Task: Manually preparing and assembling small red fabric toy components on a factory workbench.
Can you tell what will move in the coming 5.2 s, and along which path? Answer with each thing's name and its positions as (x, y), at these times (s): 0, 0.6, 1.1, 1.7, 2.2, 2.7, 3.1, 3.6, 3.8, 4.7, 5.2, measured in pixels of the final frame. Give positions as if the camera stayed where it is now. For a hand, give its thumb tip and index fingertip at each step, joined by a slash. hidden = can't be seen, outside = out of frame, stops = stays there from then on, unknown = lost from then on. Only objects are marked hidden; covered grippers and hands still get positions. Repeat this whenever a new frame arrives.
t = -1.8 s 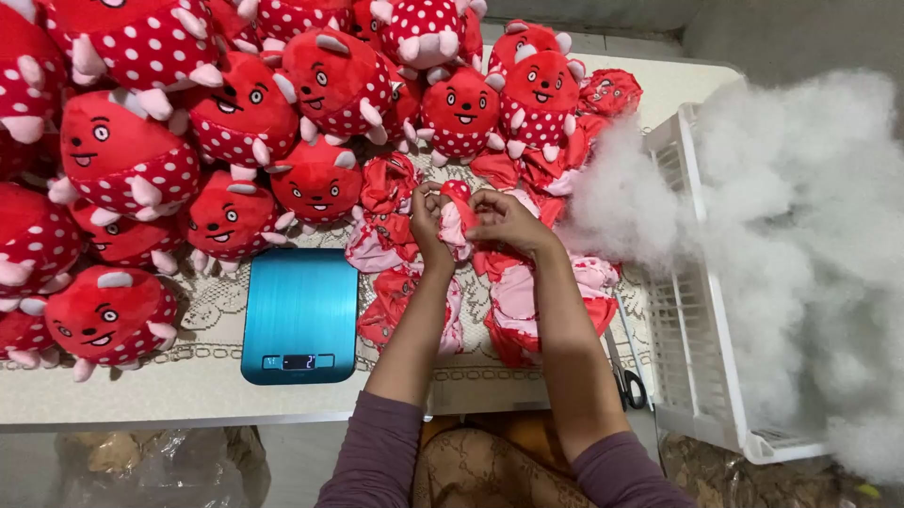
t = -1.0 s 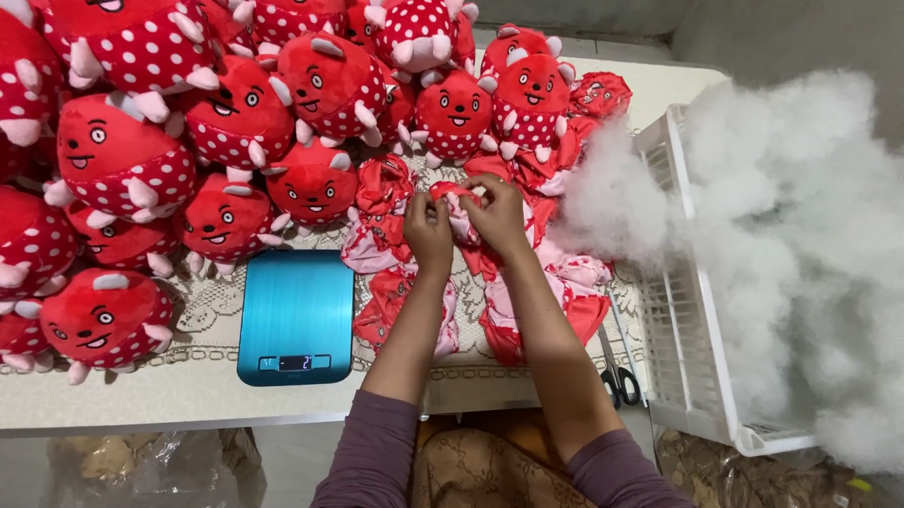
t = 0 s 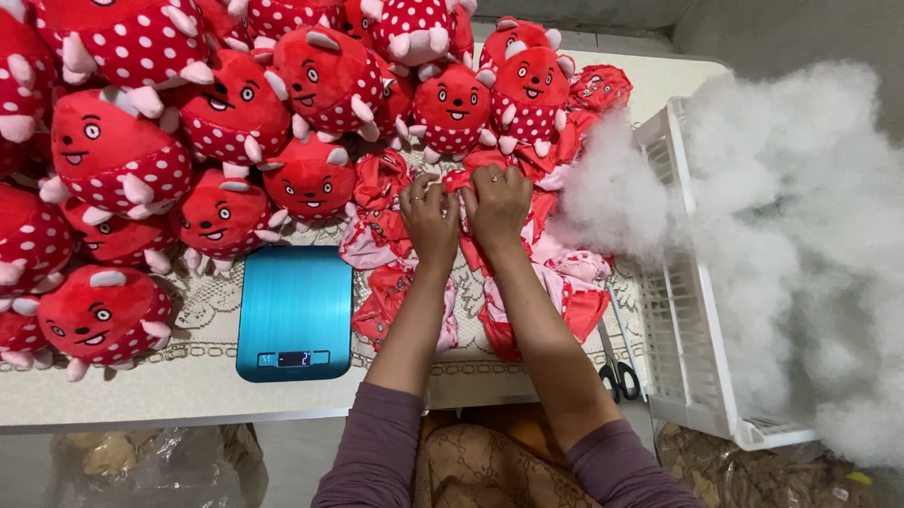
left hand: (450, 193)/(446, 192) (451, 197)/(448, 199) (464, 199)/(459, 204) (470, 199)/(456, 180) (445, 193)/(448, 181) (466, 196)/(462, 171) (471, 200)/(469, 190) (444, 187)/(446, 176) (436, 187)/(439, 176) (445, 186)/(447, 177) (471, 192)/(453, 163)
right hand: (463, 185)/(477, 185) (465, 199)/(466, 195) (478, 194)/(483, 194) (472, 185)/(475, 181) (462, 198)/(471, 166) (471, 189)/(488, 181) (476, 191)/(489, 193) (489, 197)/(474, 183) (462, 205)/(463, 194) (464, 193)/(480, 197) (487, 175)/(494, 171)

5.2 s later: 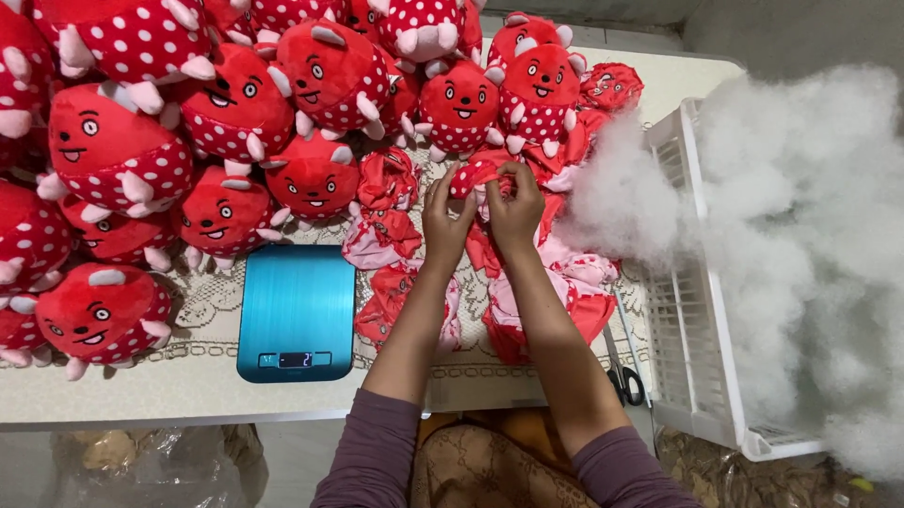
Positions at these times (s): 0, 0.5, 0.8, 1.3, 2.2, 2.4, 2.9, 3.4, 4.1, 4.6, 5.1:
red polka-dot unstuffed toy shell: (477, 183) (479, 180) (491, 178) (450, 182) (475, 179) (466, 186) (458, 186) (489, 175) (483, 189) (474, 194) (472, 189)
left hand: (476, 194)/(458, 164) (465, 188)/(457, 187) (481, 198)/(476, 196) (442, 184)/(426, 158) (458, 198)/(460, 167) (444, 190)/(433, 161) (449, 192)/(442, 167) (467, 198)/(462, 173) (462, 203)/(461, 175) (447, 210)/(446, 181) (459, 196)/(456, 177)
right hand: (493, 176)/(500, 172) (476, 197)/(488, 192) (507, 181)/(512, 190) (451, 211)/(455, 172) (479, 186)/(486, 175) (490, 190)/(477, 168) (454, 218)/(464, 197) (507, 185)/(508, 184) (503, 201)/(499, 194) (496, 205)/(493, 208) (487, 195)/(491, 166)

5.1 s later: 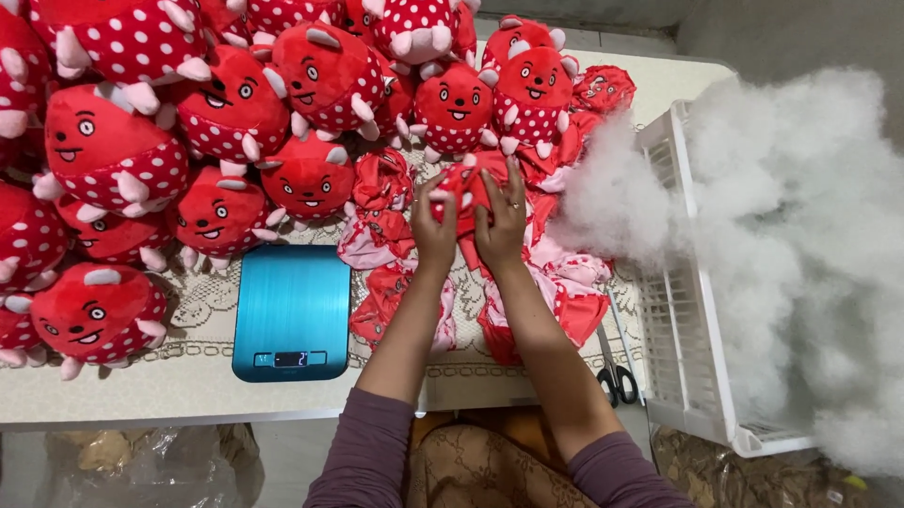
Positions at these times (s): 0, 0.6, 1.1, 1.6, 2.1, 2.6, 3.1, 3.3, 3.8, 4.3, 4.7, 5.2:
red polka-dot unstuffed toy shell: (465, 190) (459, 195) (472, 206) (476, 199) (478, 187) (478, 185) (479, 184) (479, 184) (479, 185) (479, 186) (483, 195) (489, 191)
left hand: (451, 198)/(448, 179) (447, 196)/(449, 183) (448, 204)/(447, 200) (469, 211)/(462, 202) (461, 204)/(466, 190) (462, 204)/(455, 195) (468, 200)/(466, 196) (471, 201)/(467, 198) (458, 201)/(457, 183) (465, 206)/(471, 194) (469, 220)/(464, 177) (479, 227)/(485, 187)
right hand: (479, 197)/(483, 168) (471, 205)/(466, 192) (515, 212)/(500, 197) (491, 208)/(486, 205) (482, 210)/(491, 190) (486, 200)/(480, 198) (494, 199)/(489, 194) (477, 210)/(484, 189) (470, 207)/(481, 201) (472, 205)/(473, 202) (504, 205)/(500, 213) (502, 204)/(492, 208)

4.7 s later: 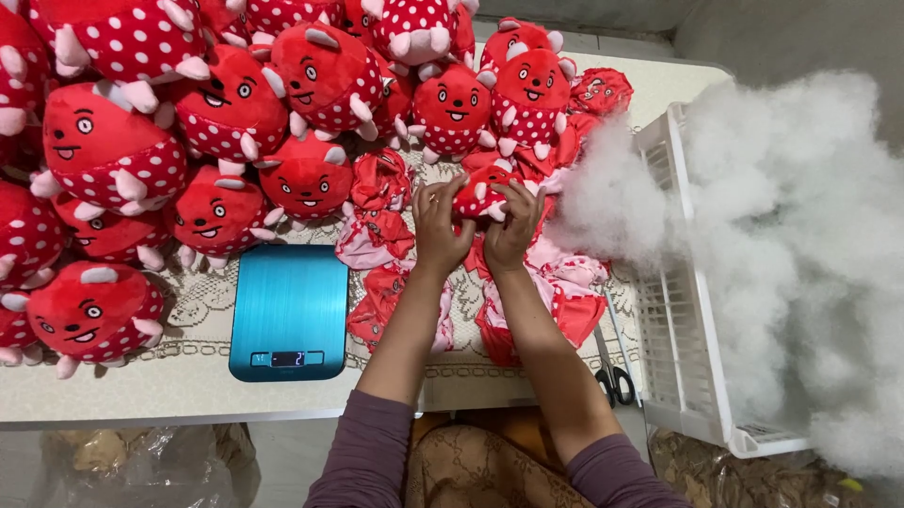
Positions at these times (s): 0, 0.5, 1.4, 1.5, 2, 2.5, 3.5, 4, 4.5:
red polka-dot unstuffed toy shell: (483, 193) (488, 189) (477, 188) (471, 188) (471, 185) (484, 196) (462, 193) (468, 195) (471, 201)
left hand: (468, 218)/(464, 175) (478, 225)/(484, 185) (462, 198)/(465, 190) (457, 200)/(460, 193) (470, 206)/(479, 197) (458, 224)/(475, 172) (434, 194)/(440, 181) (445, 218)/(438, 175) (438, 196)/(449, 185)
right hand: (504, 203)/(499, 212) (502, 202)/(491, 206) (500, 199)/(489, 182) (501, 199)/(488, 182) (492, 204)/(486, 198) (497, 192)/(514, 205) (489, 209)/(494, 172) (489, 203)/(487, 174) (497, 201)/(485, 182)

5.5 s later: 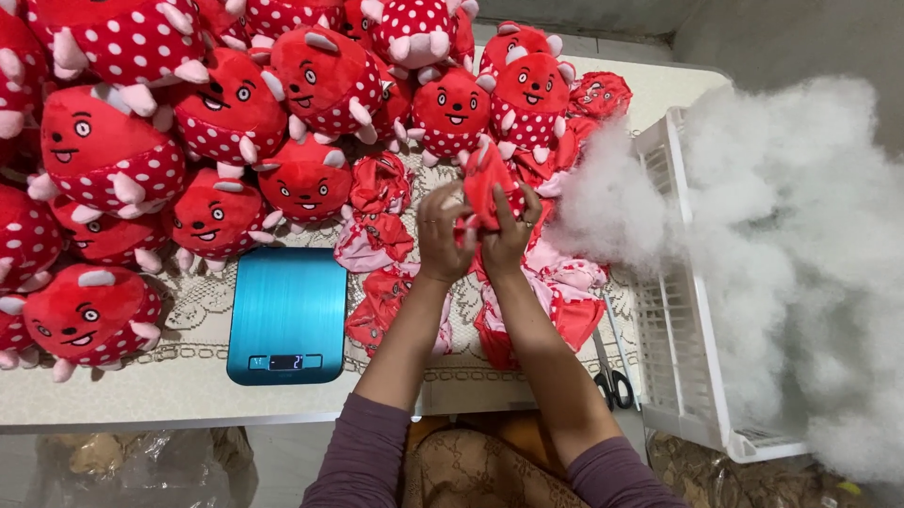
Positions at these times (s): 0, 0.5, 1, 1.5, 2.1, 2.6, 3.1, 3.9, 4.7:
red polka-dot unstuffed toy shell: (487, 190) (470, 192) (479, 183) (473, 186) (464, 193) (469, 191) (467, 189) (459, 198) (457, 200)
left hand: (470, 225)/(469, 210) (449, 205)/(445, 177) (468, 207)/(467, 183) (454, 203)/(454, 187) (456, 206)/(459, 200) (462, 208)/(467, 199) (453, 209)/(462, 184) (442, 214)/(467, 195) (455, 217)/(452, 187)
right hand: (484, 206)/(495, 186) (484, 210)/(508, 182) (478, 200)/(486, 188) (464, 209)/(475, 208) (465, 209)/(473, 197) (479, 211)/(468, 195) (469, 206)/(462, 174) (471, 221)/(445, 187) (470, 216)/(479, 184)

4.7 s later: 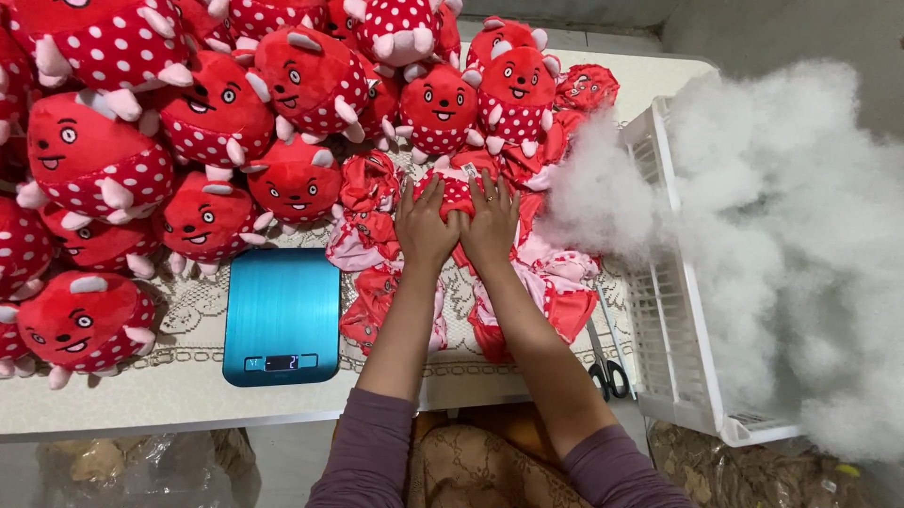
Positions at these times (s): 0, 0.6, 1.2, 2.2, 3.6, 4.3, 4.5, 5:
clump of white fiber stuffing: (597, 193) (597, 193) (602, 194) (600, 216) (594, 215) (597, 216) stops
left hand: (448, 213)/(444, 182) (456, 211)/(462, 184) (534, 207)/(554, 163) (507, 199)/(525, 168) (509, 211)/(512, 190) (500, 195)/(496, 198) (499, 200)/(495, 205) (482, 192)/(479, 193)
right hand: (463, 211)/(471, 179) (460, 223)/(476, 172) (551, 204)/(548, 203) (524, 230)/(528, 193) (507, 206)/(496, 185) (506, 204)/(515, 171) (511, 202)/(514, 175) (526, 208)/(534, 172)

